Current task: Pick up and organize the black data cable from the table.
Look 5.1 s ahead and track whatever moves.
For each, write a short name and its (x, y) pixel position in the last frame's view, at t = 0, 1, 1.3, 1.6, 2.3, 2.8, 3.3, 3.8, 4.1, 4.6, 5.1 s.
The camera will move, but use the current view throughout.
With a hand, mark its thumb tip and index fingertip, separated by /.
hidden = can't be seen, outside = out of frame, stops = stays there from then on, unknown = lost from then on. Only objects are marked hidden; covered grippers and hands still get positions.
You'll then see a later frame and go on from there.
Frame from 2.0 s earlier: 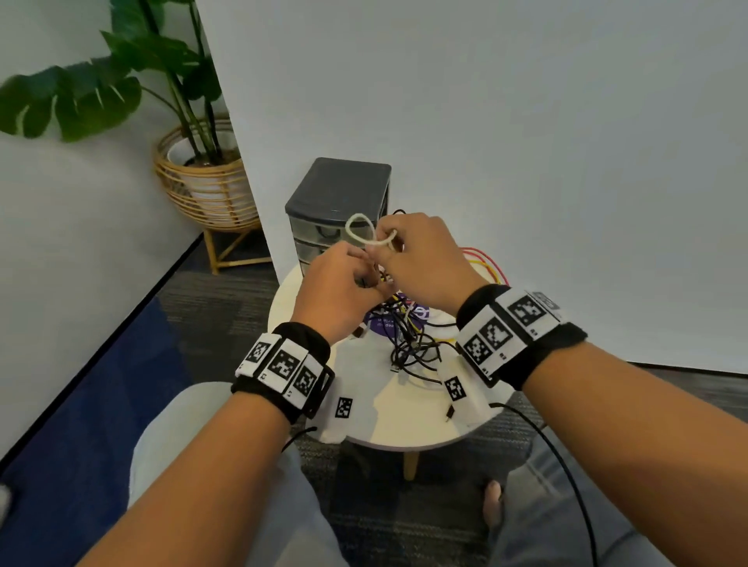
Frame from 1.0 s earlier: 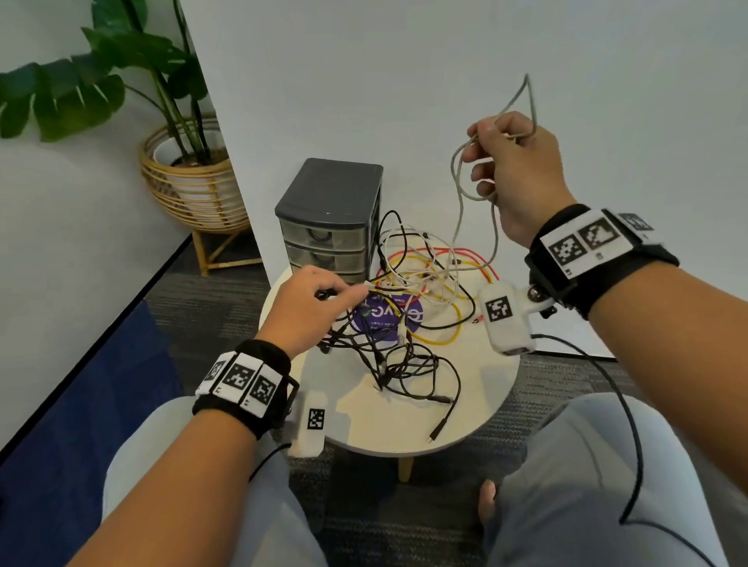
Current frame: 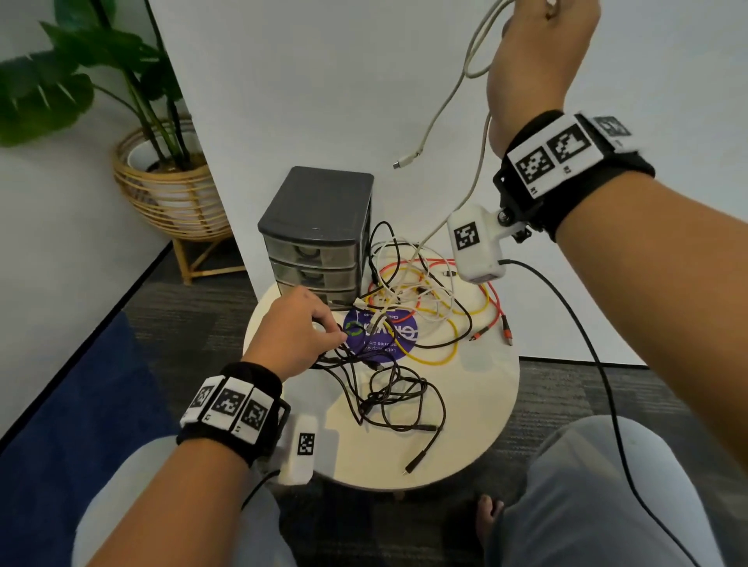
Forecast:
tangled black cable bundle: hidden (377, 384) (378, 385) (371, 381) (375, 374) (379, 360) (379, 356) (377, 357) (377, 353) (368, 355) (370, 348)

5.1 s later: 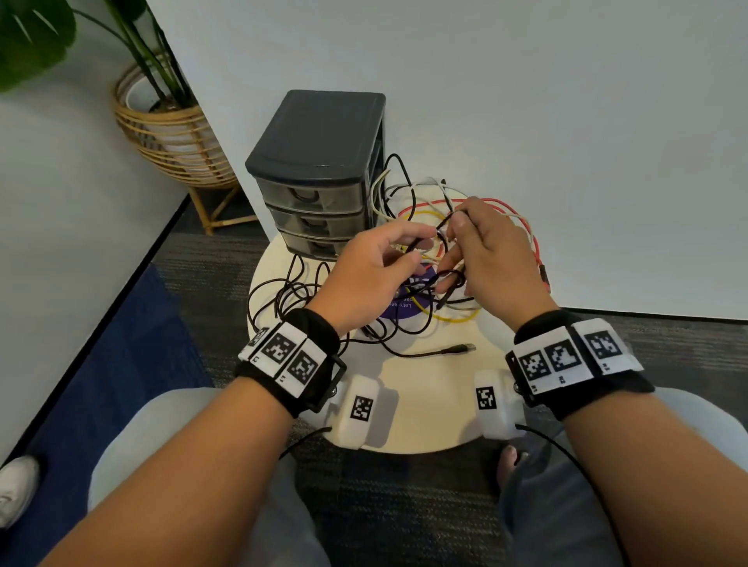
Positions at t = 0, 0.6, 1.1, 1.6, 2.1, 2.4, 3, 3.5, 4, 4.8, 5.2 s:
single black data cable: hidden hidden hidden hidden hidden hidden hidden (443, 247) (436, 257) (490, 216) (446, 247)
left hand: (414, 252)/(434, 229) (421, 265)/(427, 240) (414, 247)/(419, 232) (412, 253)/(428, 230) (404, 243)/(420, 229) (412, 249)/(419, 255) (384, 220)/(392, 227) (419, 259)/(417, 223) (434, 285)/(436, 245) (377, 249)/(395, 219) (373, 234)/(391, 195)
right hand: (461, 216)/(454, 236) (477, 181)/(468, 207) (451, 218)/(444, 240) (456, 250)/(445, 241) (433, 264)/(437, 281) (433, 260)/(441, 263) (422, 263)/(434, 279) (450, 220)/(444, 238) (439, 235)/(430, 251) (514, 221)/(494, 207) (469, 260)/(449, 251)

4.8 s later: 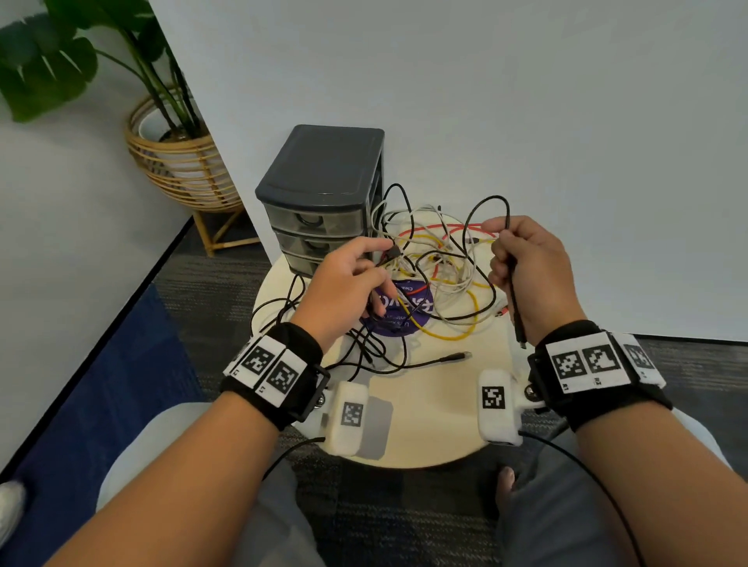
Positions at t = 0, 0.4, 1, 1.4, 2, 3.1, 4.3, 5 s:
tangled black cable bundle: (372, 327) (374, 326) (374, 327) (374, 330) (378, 332) (388, 328) (398, 328) (391, 337)
single black data cable: (482, 240) (442, 268) hidden hidden hidden hidden hidden hidden
left hand: (377, 269)/(394, 242) (374, 256)/(390, 220) (386, 270)/(395, 222) (399, 288)/(405, 230) (406, 332)/(405, 321) (387, 266)/(402, 237) (393, 268)/(397, 243) (399, 261)/(384, 215)
right hand: (503, 244)/(484, 231) (463, 280)/(444, 271) (427, 317)/(412, 293) (413, 293)/(409, 304) (433, 258)/(444, 291) (487, 231)/(437, 281) (436, 281)/(436, 271) (426, 247)/(429, 273)

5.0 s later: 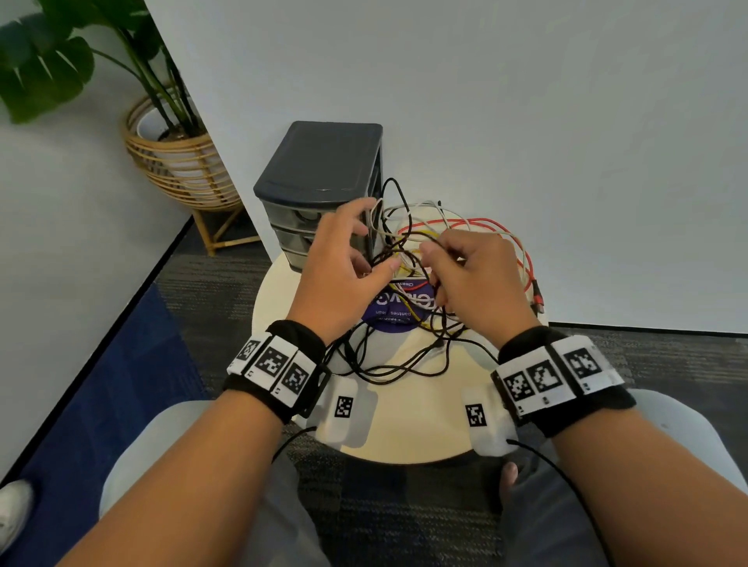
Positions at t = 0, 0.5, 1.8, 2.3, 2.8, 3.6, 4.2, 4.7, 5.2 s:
single black data cable: hidden hidden hidden hidden hidden (456, 231) (452, 244) (456, 239) (435, 222)
left hand: (398, 257)/(383, 211) (446, 299)/(450, 289) (417, 296)/(425, 280) (407, 254)/(405, 265) (408, 270)/(414, 259) (389, 250)/(410, 286) (394, 287)/(398, 302) (391, 274)/(402, 271) (389, 295)/(389, 295)
right hand: (426, 242)/(429, 269) (470, 196)/(459, 196) (431, 259)/(409, 255) (417, 298)/(401, 296) (426, 229)/(407, 257) (464, 211)/(444, 221) (473, 222)/(456, 206) (422, 273)/(406, 237) (425, 218)/(417, 239)

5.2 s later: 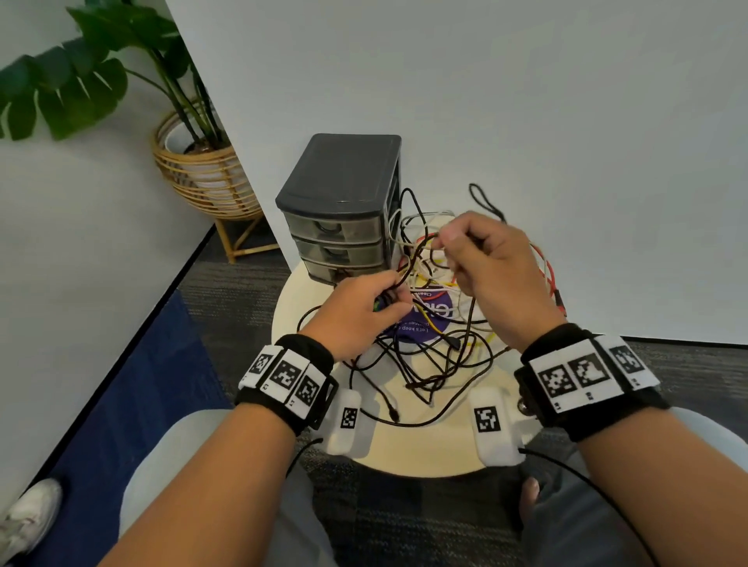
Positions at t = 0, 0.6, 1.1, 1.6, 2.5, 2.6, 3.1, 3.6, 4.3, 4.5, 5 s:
tangled black cable bundle: (403, 357) (401, 347) (390, 349) (392, 355) (386, 351) (386, 351) (376, 350) (380, 354) (377, 364) stops
single black data cable: (456, 234) (474, 252) (433, 251) (485, 223) (506, 243) (505, 239) (500, 277) (489, 224) (480, 83) (484, 41) (461, 252)
left hand: (408, 305)/(408, 305) (381, 271)/(381, 298) (387, 286)/(379, 304) (393, 281)/(384, 310) (385, 307)/(402, 286) (383, 309)/(398, 279) (358, 289)/(379, 270) (368, 290)/(378, 285) (346, 285)/(369, 283) (347, 296)/(370, 297) (349, 294)/(368, 292)
right hand: (446, 229)/(438, 250) (481, 218)/(493, 188) (446, 218)/(446, 238) (511, 212)/(529, 176) (459, 231)/(444, 257) (451, 239)/(440, 258) (419, 254)/(418, 290) (526, 183)/(505, 205) outside outside (477, 226)/(461, 233)

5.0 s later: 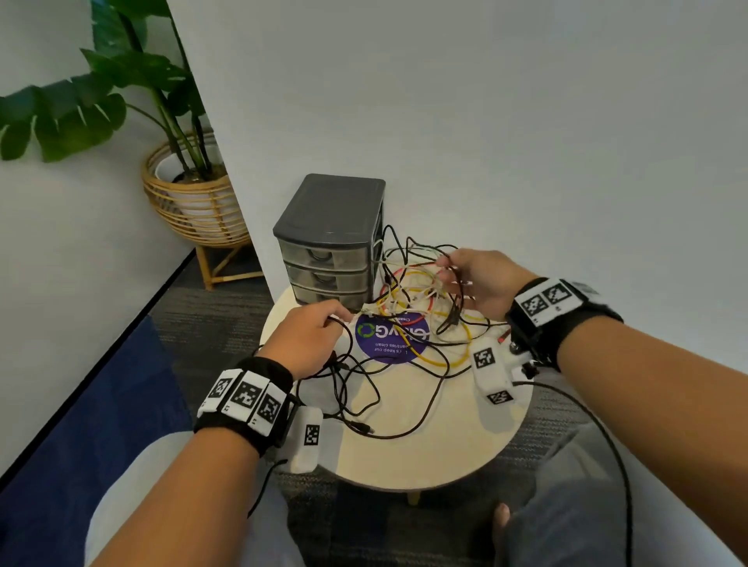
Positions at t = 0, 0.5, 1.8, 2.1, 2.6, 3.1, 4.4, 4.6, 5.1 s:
tangled black cable bundle: (360, 380) (358, 384) (350, 383) (347, 381) (358, 377) (379, 358) (374, 346) (371, 347) (366, 351)
single black data cable: (442, 275) (444, 271) (458, 303) stops
left hand: (338, 315)/(355, 315) (342, 320)/(357, 315) (335, 313)/(346, 303) (328, 298)/(337, 297) (328, 313)/(338, 295) (387, 362)/(378, 352) (391, 307)/(384, 299) (383, 305)/(377, 309) (363, 294)/(386, 298)
right hand: (451, 259)/(437, 264) (432, 292)/(432, 282) (437, 400)/(424, 388) (413, 384)/(421, 388) (421, 284)/(423, 292) (437, 222)/(434, 213) (413, 260)/(403, 242) (406, 263)/(396, 247) (459, 258)/(428, 243)

